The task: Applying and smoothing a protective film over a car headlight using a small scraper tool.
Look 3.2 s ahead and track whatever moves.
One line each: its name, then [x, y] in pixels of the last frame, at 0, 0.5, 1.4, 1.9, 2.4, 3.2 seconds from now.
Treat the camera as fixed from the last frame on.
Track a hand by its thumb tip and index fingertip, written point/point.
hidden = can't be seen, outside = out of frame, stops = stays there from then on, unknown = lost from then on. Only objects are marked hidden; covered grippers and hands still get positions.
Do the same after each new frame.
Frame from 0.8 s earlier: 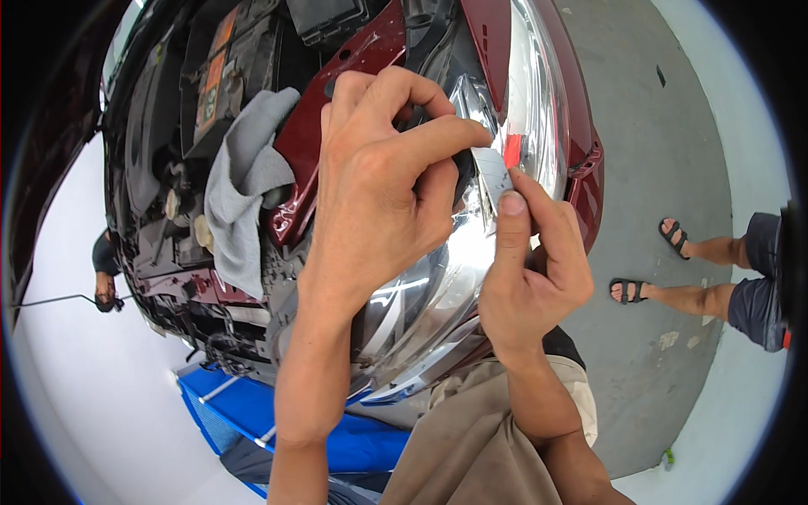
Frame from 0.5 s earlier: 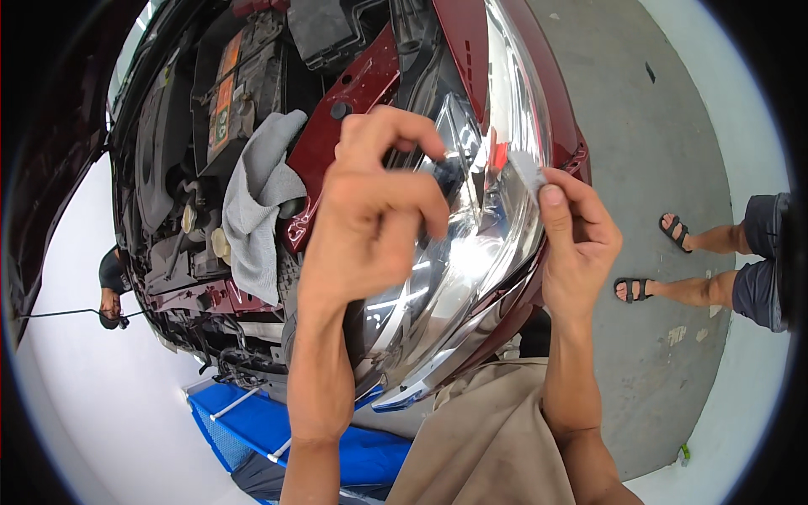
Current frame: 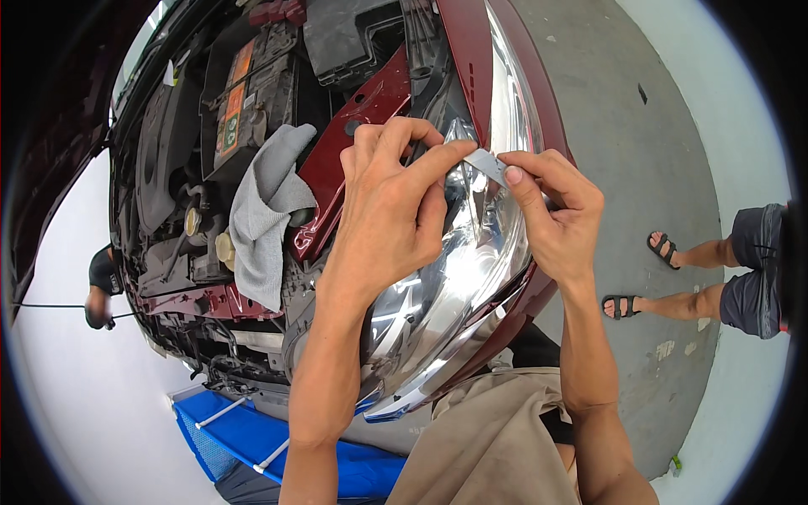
small gray scraper: [487, 165] [489, 168] [489, 177] [488, 170] [490, 175] [488, 189]
left hand: [432, 187]/[468, 152] [422, 192]/[468, 158] [417, 196]/[468, 165] [416, 189]/[465, 156] [413, 181]/[465, 159] [417, 190]/[469, 170]
right hand: [509, 173]/[505, 157] [509, 179]/[505, 162] [509, 187]/[507, 172] [510, 177]/[505, 163] [510, 184]/[508, 170] [507, 199]/[509, 189]

